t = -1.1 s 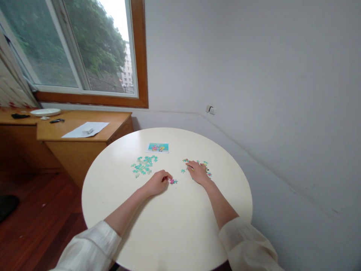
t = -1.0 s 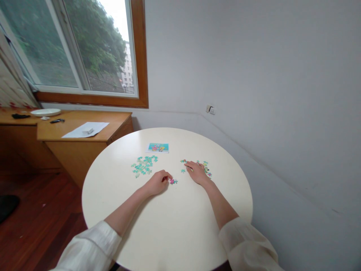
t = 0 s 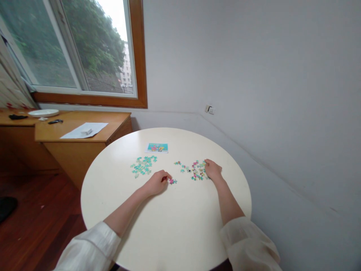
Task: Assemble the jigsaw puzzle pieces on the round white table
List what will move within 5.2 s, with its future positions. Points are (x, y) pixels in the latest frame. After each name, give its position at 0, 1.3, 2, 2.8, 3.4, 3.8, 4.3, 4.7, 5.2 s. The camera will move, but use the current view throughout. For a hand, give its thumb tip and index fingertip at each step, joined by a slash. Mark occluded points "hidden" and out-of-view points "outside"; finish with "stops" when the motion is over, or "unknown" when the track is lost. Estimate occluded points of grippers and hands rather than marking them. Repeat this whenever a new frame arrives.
pale green jigsaw piece: (205, 163) (209, 165) (210, 165) (211, 163) (183, 166) stops
right hand: (208, 164)/(203, 162) (207, 165)/(208, 163) (207, 165)/(209, 164) (209, 162)/(208, 162) (184, 172)/(181, 168) (184, 172)/(181, 170) (185, 173)/(183, 171) (184, 173)/(182, 172) (183, 170)/(181, 170)

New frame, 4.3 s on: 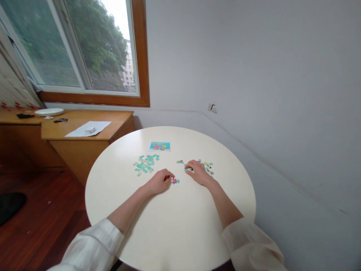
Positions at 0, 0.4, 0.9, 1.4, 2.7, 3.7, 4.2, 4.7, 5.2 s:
teal jigsaw piece: (186, 170) (186, 170) (184, 169) hidden (172, 171) (170, 171) (170, 171) (170, 171) (173, 172)
left hand: (169, 179)/(175, 178) (169, 179)/(175, 178) (169, 178)/(175, 175) (168, 176)/(174, 174) (170, 171)/(171, 170) (167, 171)/(170, 169) (166, 172)/(170, 170) (167, 172)/(171, 170) (170, 172)/(174, 170)
right hand: (187, 172)/(185, 170) (186, 172)/(185, 171) (185, 168)/(183, 169) (194, 160)/(191, 159) (181, 166)/(180, 166) (202, 166)/(201, 165) stops

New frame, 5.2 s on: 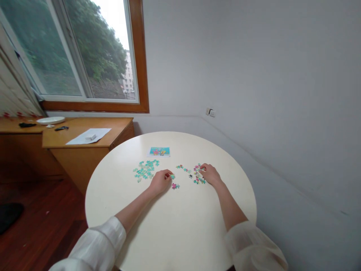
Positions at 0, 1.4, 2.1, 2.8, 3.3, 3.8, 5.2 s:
turquoise jigsaw piece: hidden (201, 167) (185, 166) (176, 172) (175, 174) stops
right hand: (200, 171)/(200, 170) (200, 170)/(200, 169) (184, 168)/(183, 167) (175, 172)/(175, 171) (176, 175)/(174, 173) (176, 176)/(173, 174) (176, 176)/(176, 174)

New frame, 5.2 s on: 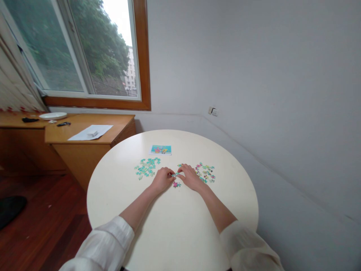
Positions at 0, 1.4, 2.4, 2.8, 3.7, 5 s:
right hand: (178, 175)/(178, 173) (181, 174)/(178, 172) (203, 166)/(200, 167) (209, 170)/(207, 170) (218, 168)/(214, 167) (215, 170)/(213, 168)

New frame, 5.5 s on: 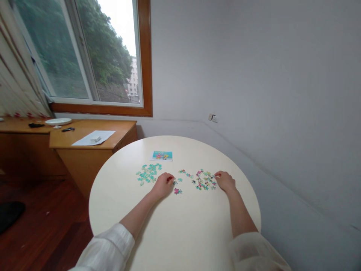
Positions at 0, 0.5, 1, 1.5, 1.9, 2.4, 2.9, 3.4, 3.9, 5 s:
right hand: (216, 177)/(215, 176) (216, 178)/(214, 177) (213, 178)/(212, 177) (214, 178)/(212, 176) (202, 178)/(202, 179) (198, 183)/(200, 181) (199, 183)/(200, 181) (199, 183)/(200, 180) (197, 181)/(199, 179) (199, 175)/(196, 175)

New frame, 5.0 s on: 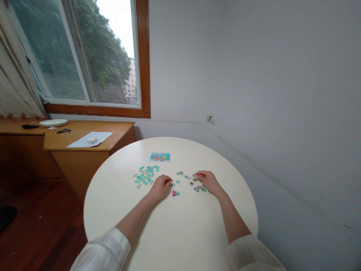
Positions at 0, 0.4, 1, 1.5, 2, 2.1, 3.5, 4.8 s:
right hand: (197, 177)/(194, 177) (196, 177)/(194, 176) (193, 177)/(192, 177) (194, 176)/(192, 177) (195, 176)/(193, 177) (195, 176)/(194, 176) (204, 174)/(201, 173) (201, 175)/(198, 174)

